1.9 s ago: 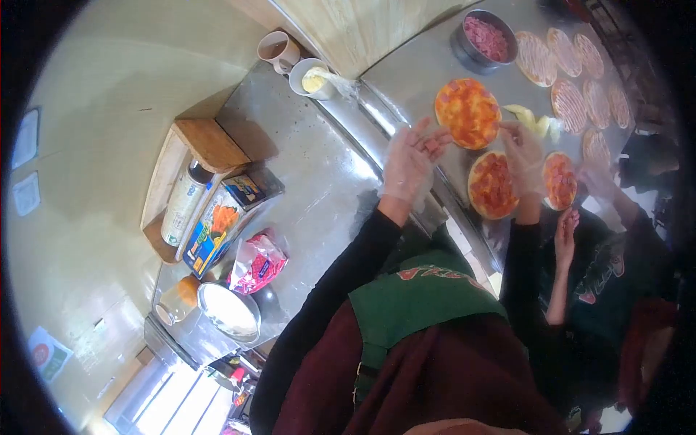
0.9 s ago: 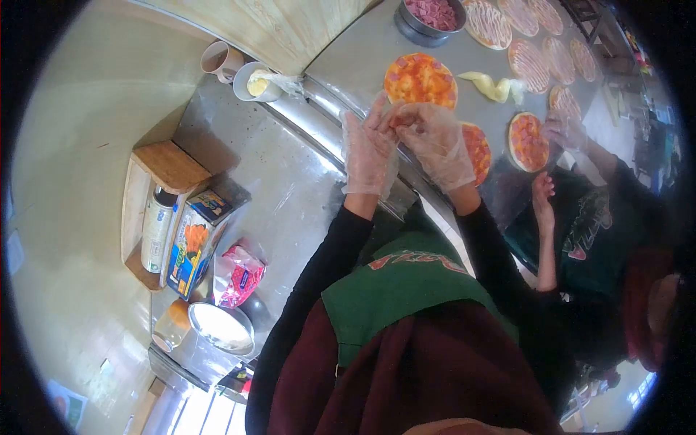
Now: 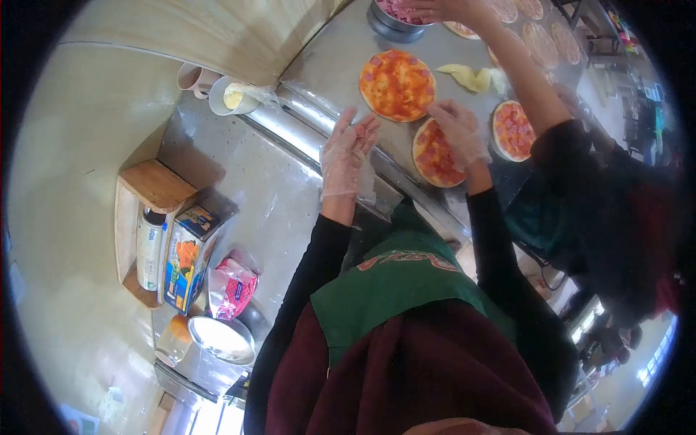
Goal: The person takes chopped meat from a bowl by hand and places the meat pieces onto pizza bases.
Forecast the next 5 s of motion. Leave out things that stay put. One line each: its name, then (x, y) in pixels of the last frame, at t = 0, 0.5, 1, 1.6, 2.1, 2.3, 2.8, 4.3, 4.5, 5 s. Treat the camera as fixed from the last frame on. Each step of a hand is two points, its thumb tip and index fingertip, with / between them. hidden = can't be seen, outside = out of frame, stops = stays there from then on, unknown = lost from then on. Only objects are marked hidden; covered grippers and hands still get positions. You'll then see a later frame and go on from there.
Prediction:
handful of chopped pink meat: (365, 135) (369, 136) (369, 138) (373, 138) (379, 141) (385, 149) (375, 141) (364, 134) stops
left hand: (354, 127)/(352, 110) (348, 123)/(357, 109) (372, 130)/(364, 109) (363, 123)/(361, 106) (370, 130)/(369, 118) (380, 141)/(375, 127) (365, 132)/(362, 122) (346, 124)/(349, 114) (351, 124)/(349, 113) (357, 125)/(350, 113)
right hand: (435, 106)/(431, 111) (422, 115)/(427, 112) (383, 136)/(382, 126) (386, 134)/(387, 133) (389, 143)/(390, 135) (390, 151)/(391, 140) (406, 133)/(414, 128) (370, 133)/(376, 131) stops

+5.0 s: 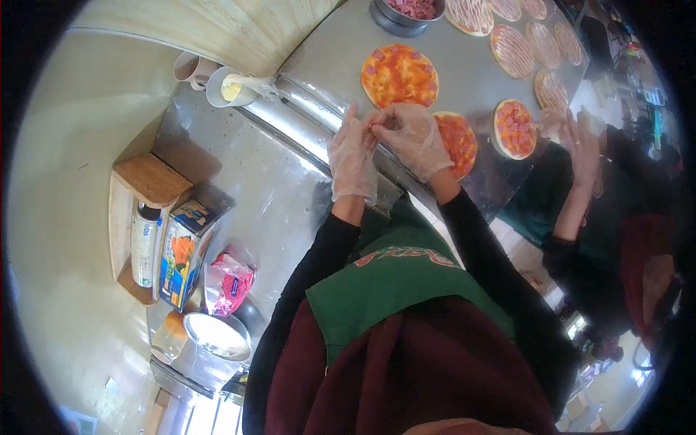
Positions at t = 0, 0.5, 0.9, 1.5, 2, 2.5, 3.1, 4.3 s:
handful of chopped pink meat: (370, 130) (369, 132) (369, 128) (373, 136) (375, 137) (377, 133) (373, 151) (371, 116)
left hand: (360, 119)/(352, 107) (365, 122)/(355, 110) (364, 119)/(355, 109) (371, 135)/(360, 112) (370, 135)/(363, 117) (370, 131)/(370, 117) (378, 144)/(368, 127) (367, 113)/(355, 102)
right hand: (373, 125)/(378, 124) (371, 130)/(379, 128) (374, 126)/(379, 126) (384, 139)/(380, 137) (386, 140)/(381, 135) (387, 135)/(380, 129) (405, 135)/(392, 120) (375, 113)/(376, 107)

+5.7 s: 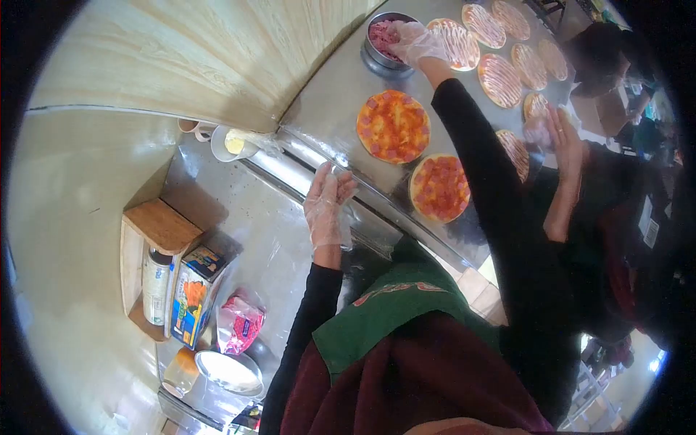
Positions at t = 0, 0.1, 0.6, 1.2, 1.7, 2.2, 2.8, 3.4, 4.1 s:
handful of chopped pink meat: (394, 40) (397, 41) (411, 45) (371, 151) (378, 167) (384, 170) (366, 169) (371, 160) (366, 167)
left hand: (331, 174)/(329, 164) (329, 175)/(327, 166) (330, 167)/(329, 157) (359, 144)/(369, 133) (377, 166)/(377, 152) (377, 168)/(381, 157) (359, 172)/(357, 156) (362, 161)/(358, 148) (367, 167)/(361, 154)
right hand: (393, 43)/(398, 36) (393, 46)/(399, 39) (411, 44)/(405, 39) (380, 153)/(373, 140) (389, 173)/(384, 159) (397, 166)/(389, 163) (385, 132)/(386, 127) (379, 163)/(376, 154) (377, 170)/(376, 162)

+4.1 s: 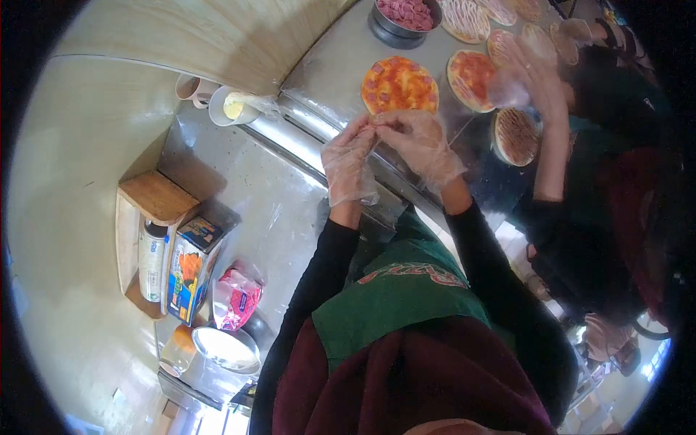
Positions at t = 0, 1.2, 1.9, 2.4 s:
left hand: (372, 129)/(365, 116) (356, 127)/(355, 118) (350, 116)/(349, 106) (367, 123)/(358, 108)
right hand: (382, 132)/(382, 124) (391, 78)/(400, 77) (386, 108)/(384, 99) (386, 126)/(388, 117)

